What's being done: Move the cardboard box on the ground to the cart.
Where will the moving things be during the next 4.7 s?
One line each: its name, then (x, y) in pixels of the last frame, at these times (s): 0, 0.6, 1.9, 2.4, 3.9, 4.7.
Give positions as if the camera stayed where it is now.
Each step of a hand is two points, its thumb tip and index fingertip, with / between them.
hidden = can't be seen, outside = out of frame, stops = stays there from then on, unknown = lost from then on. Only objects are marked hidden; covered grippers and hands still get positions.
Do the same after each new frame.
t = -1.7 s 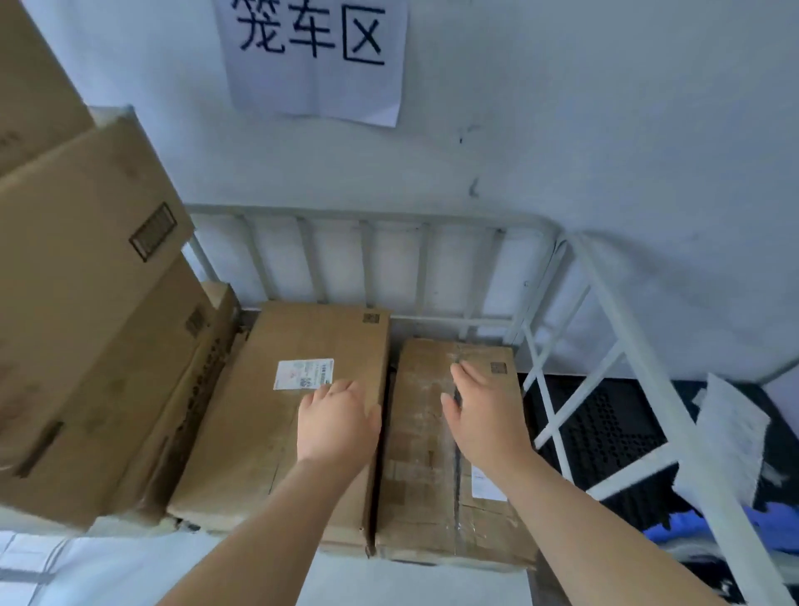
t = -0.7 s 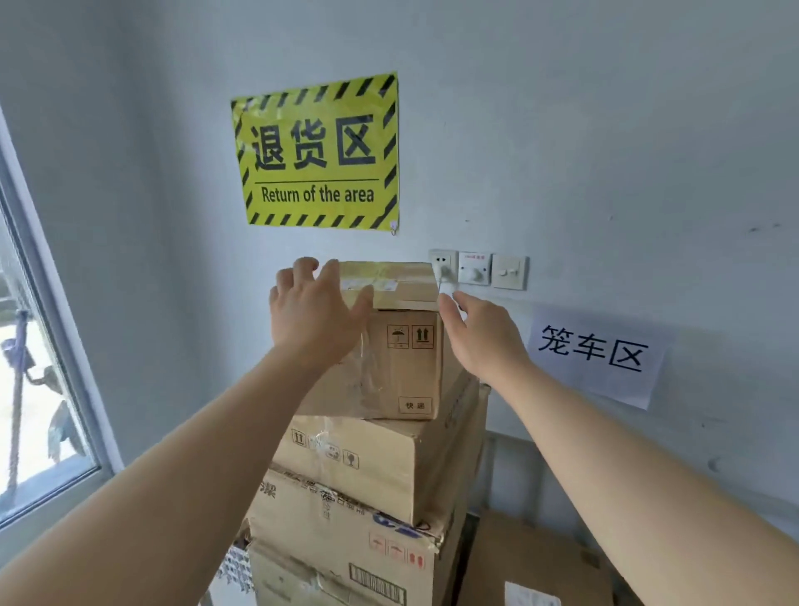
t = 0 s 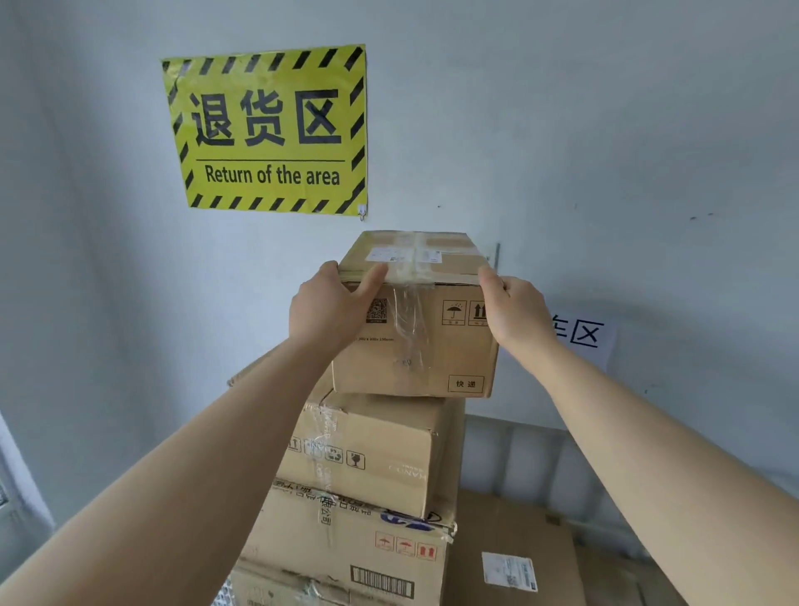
small SF cardboard box: (415, 312) (619, 419) (532, 584) (556, 599) (556, 599) hidden
CHANDO cardboard box: (372, 440) (372, 440) (372, 440) (372, 440) (547, 403) (572, 561)
left hand: (380, 263)/(348, 292) (581, 389)/(542, 397) outside/(479, 583) (527, 506)/(509, 470) (509, 380)/(429, 374) (550, 571)/(462, 568)
right hand: (484, 266)/(503, 308) (690, 400)/(710, 437) outside (557, 485)/(556, 466) (653, 415)/(636, 409) (669, 580)/(654, 557)

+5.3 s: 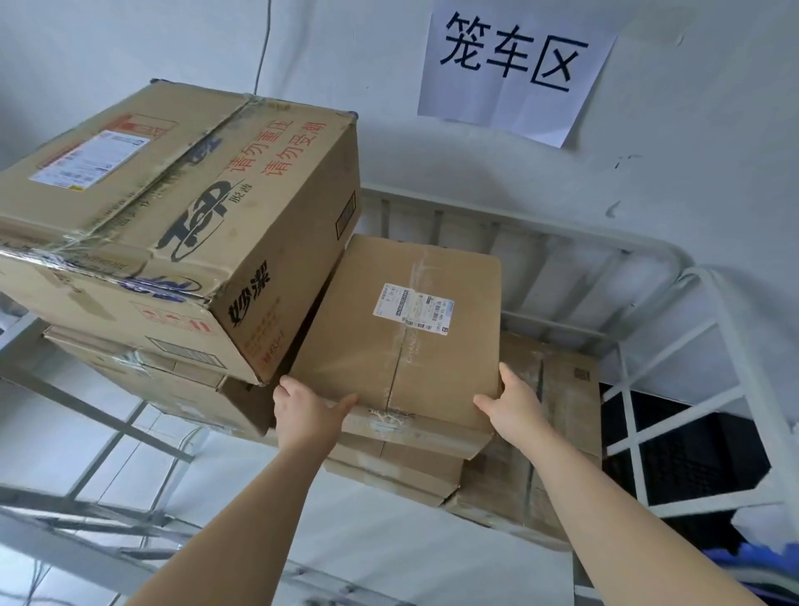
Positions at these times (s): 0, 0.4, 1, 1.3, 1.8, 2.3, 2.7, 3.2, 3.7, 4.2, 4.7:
CHANDO cardboard box: (402, 344) (389, 420) stops
large TOP cardboard box with red lettering: (181, 219) (181, 219) (181, 219) (254, 243) (235, 227) (328, 150) (530, 222) (700, 356) (565, 278) (442, 283) (428, 271)
left hand: (357, 393)/(282, 378) (296, 362)/(269, 334) (18, 208)/outside (24, 210)/outside outside (54, 81)/outside (365, 170)/(295, 150) (676, 353)/(539, 301) (542, 291)/(412, 257) (350, 278)/(257, 254) (324, 270)/(253, 234)
right hand: (480, 395)/(494, 367) (419, 331)/(431, 312) (193, 221)/(245, 204) (180, 236)/(244, 208) (150, 198)/(218, 171) (250, 128)/(334, 82) (683, 270)/(788, 198) outside outside (579, 315)/(607, 269) (516, 315)/(555, 277)

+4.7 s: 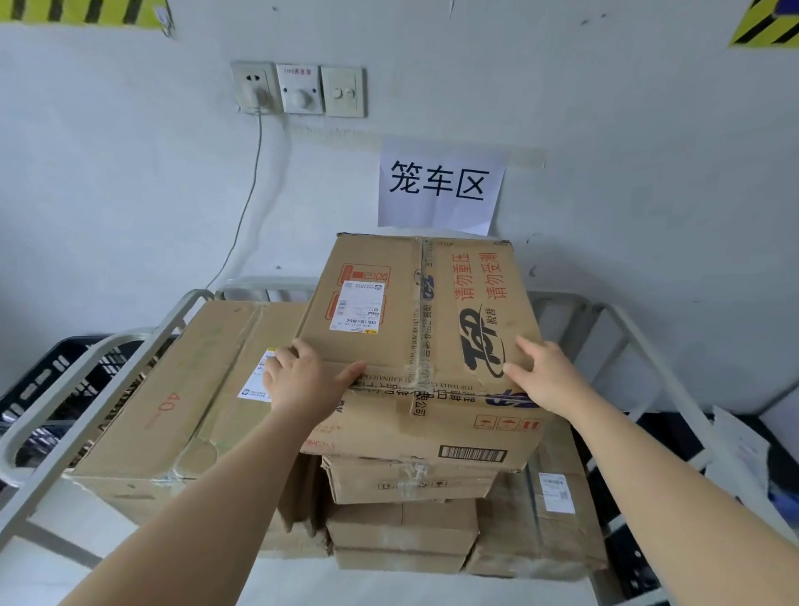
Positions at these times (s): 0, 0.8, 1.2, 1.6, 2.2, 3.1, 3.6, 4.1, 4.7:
large TOP cardboard box with red lettering: (418, 344) (415, 363) stops
cardboard box marked with red 40: (200, 406) (200, 406) (200, 406) (193, 407) (175, 419) outside hidden outside outside
left hand: (363, 358)/(295, 342) (248, 420)/(214, 409) (122, 453)/(93, 441) (126, 450)/(90, 425) (120, 447)/(79, 434) outside unknown
right hand: (503, 362)/(519, 331) (371, 390)/(379, 374) (211, 448)/(228, 459) (230, 448)/(262, 425) (213, 435)/(249, 410) outside unknown

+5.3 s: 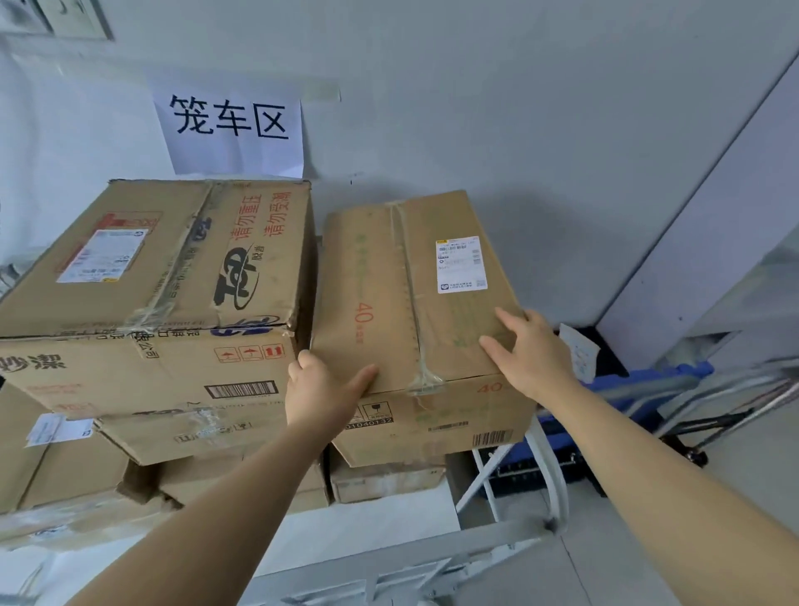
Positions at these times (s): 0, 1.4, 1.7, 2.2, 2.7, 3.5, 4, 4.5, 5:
large TOP cardboard box with red lettering: (169, 294) (169, 294) (169, 294) (169, 294) (169, 294) (266, 301) (389, 295) (389, 324) (376, 358)
cardboard box marked with red 40: (418, 325) (395, 359) (389, 422) stops
left hand: (376, 364)/(316, 359) (373, 418)/(332, 405) (377, 398)/(349, 383) (394, 276)/(360, 245) (127, 288)/(74, 258) (114, 299)/(56, 294) (305, 290)/(254, 286) (343, 324)/(295, 336) (344, 354)/(294, 355)
right hand: (482, 331)/(499, 300) (433, 405)/(443, 389) (431, 394)/(436, 383) (405, 278)/(414, 253) (251, 278)/(274, 251) (285, 285)/(309, 254) (465, 276)/(479, 247) (483, 287)/(486, 263) (465, 337)/(468, 313)

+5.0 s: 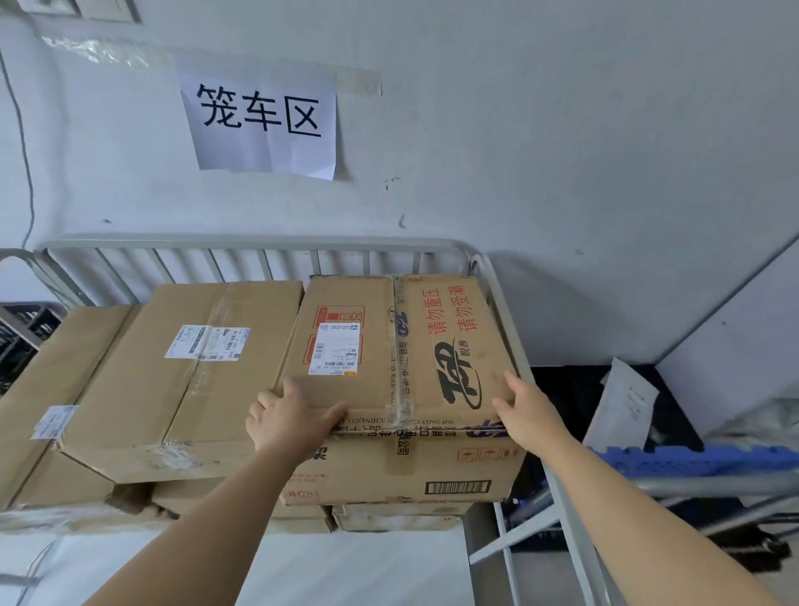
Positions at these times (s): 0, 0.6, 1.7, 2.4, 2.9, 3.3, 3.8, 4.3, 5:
CHANDO cardboard box: (194, 375) (194, 375) (194, 375) (186, 370) (78, 351) outside (8, 376) (26, 355) (45, 335)
large TOP cardboard box with red lettering: (397, 381) (390, 380) (454, 375) stops
left hand: (347, 400)/(292, 391) (399, 423)/(346, 383) (113, 412)/(84, 398) (116, 415)/(86, 386) (6, 379)/outside outside outside outside outside
right hand: (497, 396)/(504, 364) (480, 411)/(492, 376) (243, 385)/(267, 376) (219, 390)/(275, 371) (135, 354)/(171, 327) (31, 386)/(72, 360) (42, 401)/(80, 372) (47, 378)/(84, 352) (58, 362)/(102, 331)

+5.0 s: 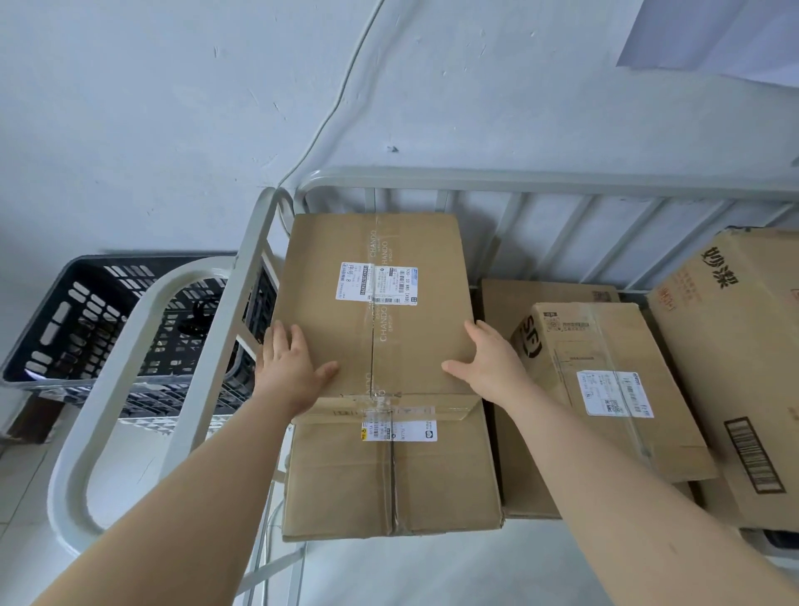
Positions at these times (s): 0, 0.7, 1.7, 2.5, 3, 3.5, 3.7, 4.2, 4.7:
small SF cardboard box: (608, 390) (608, 390) (626, 425) (422, 302) (383, 297) stops
CHANDO cardboard box: (375, 312) (330, 324) stops
large TOP cardboard box with red lettering: (739, 369) (739, 369) (739, 369) (739, 369) (739, 369) (739, 369) (739, 369) (699, 360) (639, 348)
left hand: (336, 358)/(288, 319) (604, 422)/(575, 383) (689, 506)/(613, 437) (450, 361)/(389, 331) (449, 325)/(386, 292) outside outside outside outside
right hand: (444, 359)/(469, 313) (705, 434)/(717, 404) (788, 501)/(785, 467) (555, 349)/(564, 340) (566, 330)/(575, 325) outside outside outside outside

